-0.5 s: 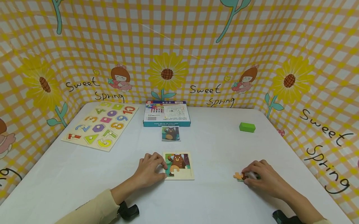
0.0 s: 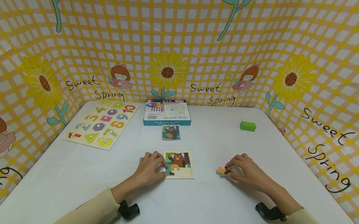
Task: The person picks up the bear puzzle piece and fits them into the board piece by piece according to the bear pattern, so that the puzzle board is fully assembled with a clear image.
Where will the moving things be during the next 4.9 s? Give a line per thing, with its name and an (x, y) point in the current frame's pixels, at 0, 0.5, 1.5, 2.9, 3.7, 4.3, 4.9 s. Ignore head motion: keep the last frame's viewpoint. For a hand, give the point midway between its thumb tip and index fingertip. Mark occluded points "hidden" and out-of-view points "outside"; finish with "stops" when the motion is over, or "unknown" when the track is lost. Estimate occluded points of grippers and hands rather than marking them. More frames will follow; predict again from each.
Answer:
orange and brown bear puzzle piece: (223, 171) (197, 167) (179, 170) stops
left hand: (176, 170) (176, 170) (177, 170) (184, 169) stops
right hand: (235, 170) (210, 167) (193, 170) (191, 170) (192, 171) (197, 168) (234, 166)

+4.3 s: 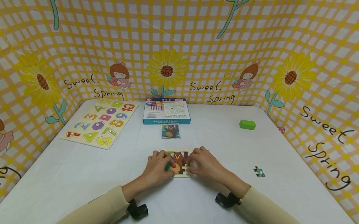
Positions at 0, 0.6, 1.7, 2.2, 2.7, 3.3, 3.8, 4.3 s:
teal and brown bear puzzle piece: (259, 172) hidden (259, 172) (259, 172) (257, 170) (229, 166) (207, 165) (193, 167)
right hand: (197, 167) (233, 164) (268, 173) (268, 173) (266, 171) (240, 167) (218, 167) (205, 168)

